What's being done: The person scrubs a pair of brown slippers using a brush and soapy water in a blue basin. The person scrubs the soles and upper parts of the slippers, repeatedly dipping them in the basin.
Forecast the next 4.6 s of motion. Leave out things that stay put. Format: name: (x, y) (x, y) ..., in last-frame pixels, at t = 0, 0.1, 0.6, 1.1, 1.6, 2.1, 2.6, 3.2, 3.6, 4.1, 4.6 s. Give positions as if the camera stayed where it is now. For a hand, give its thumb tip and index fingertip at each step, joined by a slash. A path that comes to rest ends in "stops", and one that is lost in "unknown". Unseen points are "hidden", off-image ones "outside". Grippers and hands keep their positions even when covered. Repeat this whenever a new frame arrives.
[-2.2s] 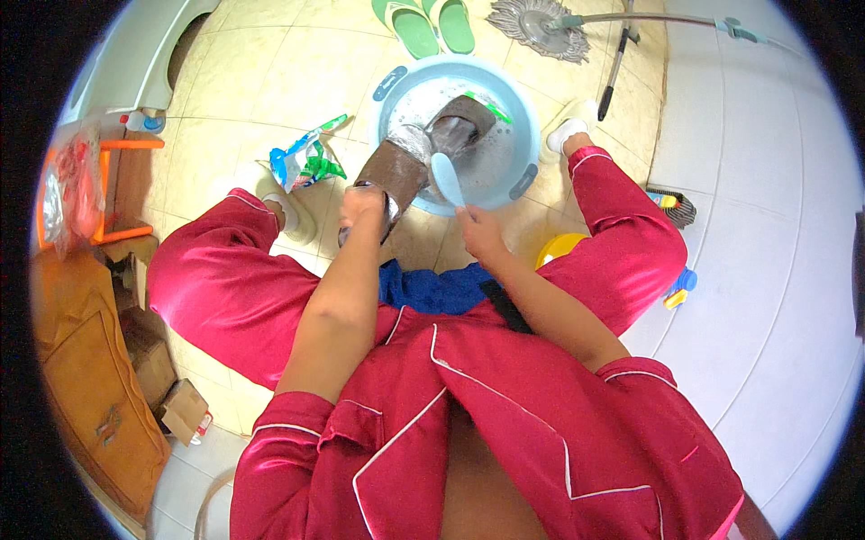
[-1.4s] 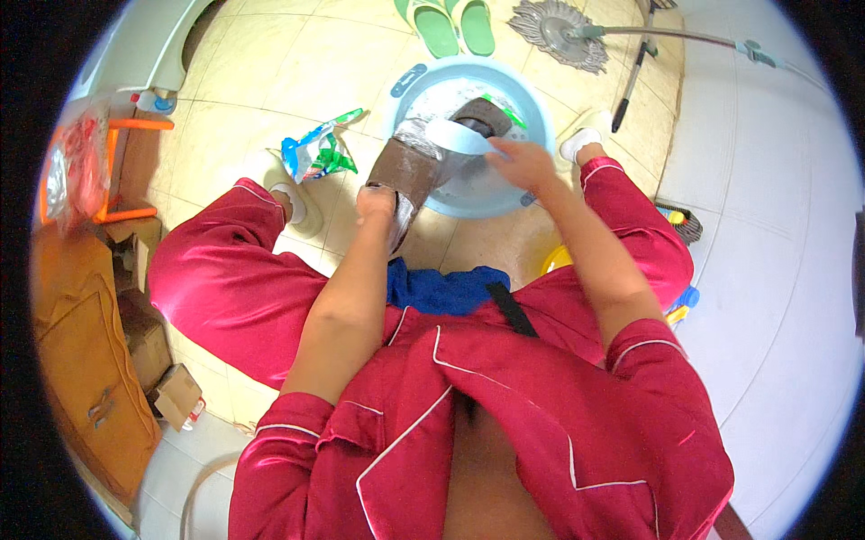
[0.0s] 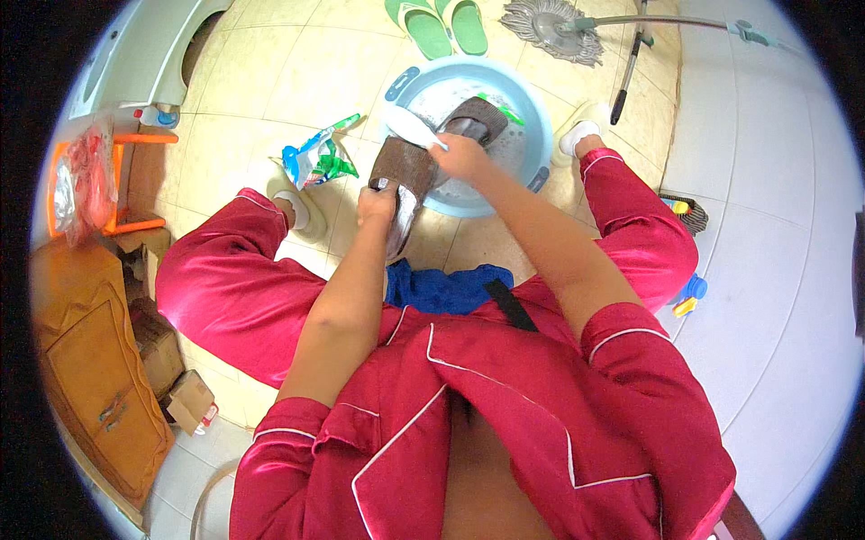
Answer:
light blue scrub brush: (415, 130) (414, 128) (442, 164) (446, 186) (453, 201) (449, 160) (428, 156) (396, 127) (398, 127) (398, 134) (403, 149)
left hand: (394, 184)/(375, 190) (391, 184)/(374, 194) (400, 172)/(396, 187) (394, 176)/(399, 195) (389, 176)/(398, 196) (407, 173)/(399, 190) (384, 148)/(366, 161) (386, 163)/(360, 173) (389, 161)/(361, 170) (393, 164)/(361, 174) (384, 160)/(348, 164)
right hand: (431, 145)/(437, 142) (432, 145)/(436, 137) (451, 188)/(458, 173) (462, 207)/(459, 203) (470, 221)/(467, 209) (469, 179)/(466, 170) (452, 175)/(450, 157) (412, 144)/(418, 127) (416, 145)/(422, 129) (416, 158)/(419, 135) (422, 175)/(426, 151)

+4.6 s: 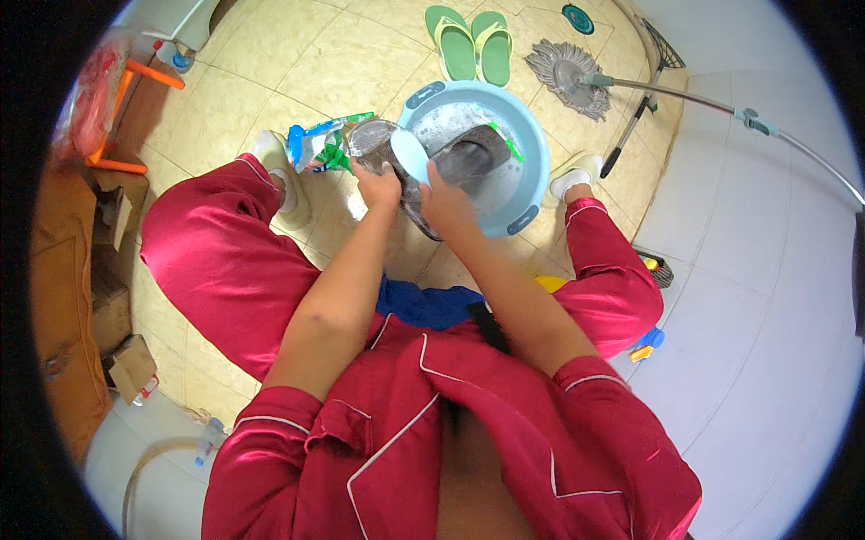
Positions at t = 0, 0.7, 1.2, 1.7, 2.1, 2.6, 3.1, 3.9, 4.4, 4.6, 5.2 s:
brown slipper: (401, 180) (397, 169) (394, 167) (394, 170) (407, 155) (413, 159) (405, 165) (405, 157) (408, 151) (415, 171) (402, 143)
light blue scrub brush: (412, 158) (400, 136) (395, 137) (394, 145) (388, 150) (392, 159) (425, 186) (381, 151) (382, 139) (442, 133) (446, 159)
left hand: (388, 164)/(350, 159) (389, 170)/(354, 159) (390, 171)/(354, 157) (390, 174)/(358, 157) (378, 167)/(350, 158) (383, 172)/(352, 160) (386, 171)/(353, 163) (392, 182)/(357, 150) (404, 173)/(369, 153) (394, 162)/(371, 158) (379, 172)/(385, 177)
right hand: (425, 188)/(433, 166) (414, 166)/(421, 144) (408, 165)/(415, 142) (410, 173)/(414, 152) (404, 177)/(408, 158) (409, 185)/(412, 165) (443, 218)/(449, 196) (400, 168)/(401, 152) (400, 160)/(404, 148) (451, 165)/(452, 159) (453, 187)/(448, 192)

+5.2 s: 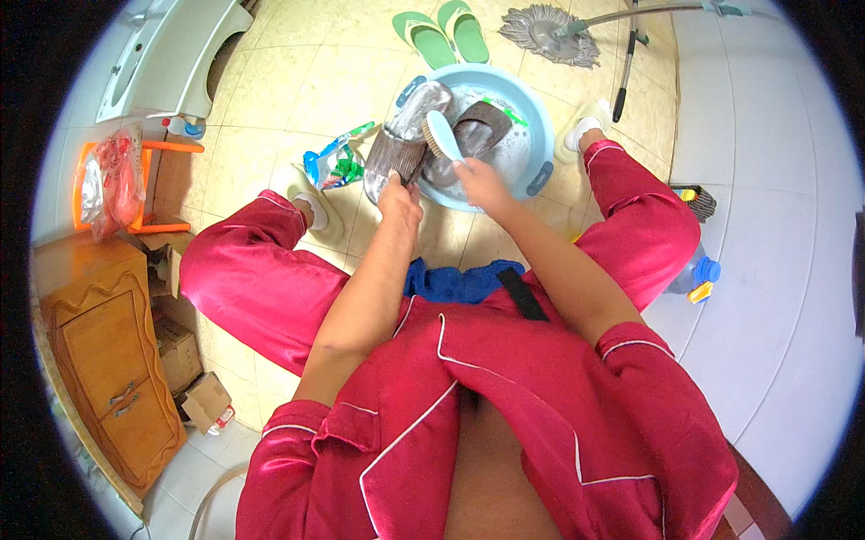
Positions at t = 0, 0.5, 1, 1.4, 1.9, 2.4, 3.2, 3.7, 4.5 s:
light blue scrub brush: (443, 139) (436, 143) (446, 145) (427, 160) (428, 158) (455, 137) (413, 136) (420, 135) (430, 171)
left hand: (392, 170)/(400, 174) (405, 161)/(380, 168) (406, 150)/(378, 153) (398, 150)/(386, 154) (400, 149)/(381, 154) (431, 146)/(397, 132) (401, 153)/(388, 151) (407, 150)/(391, 146) (397, 156)/(390, 165)
right hand: (456, 162)/(457, 170) (434, 168)/(445, 166) (455, 168)/(457, 165) (448, 188)/(445, 169) (447, 190)/(445, 169) (464, 166)/(466, 157) (428, 160)/(428, 143) (434, 160)/(434, 140) (445, 203)/(444, 184)

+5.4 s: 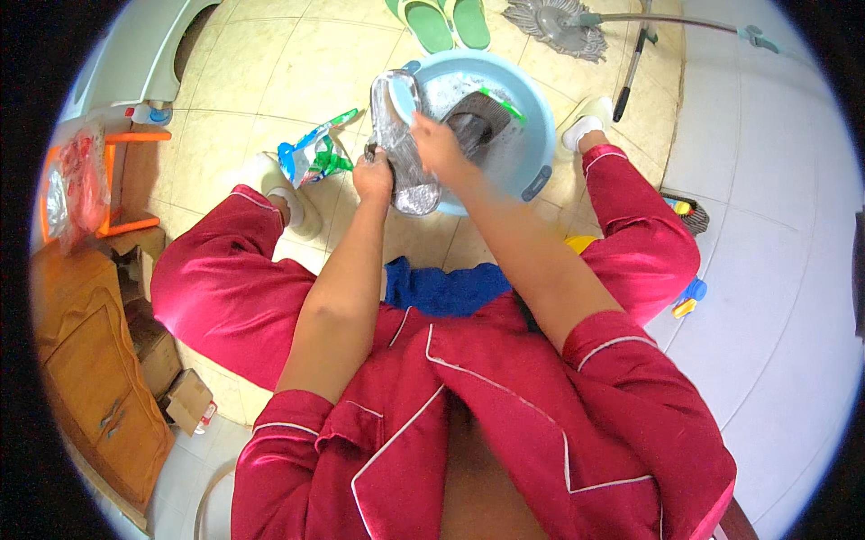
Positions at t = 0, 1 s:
light blue scrub brush: (404, 104) (445, 187)
right hand: (418, 134)/(414, 126) (459, 213)/(455, 202)

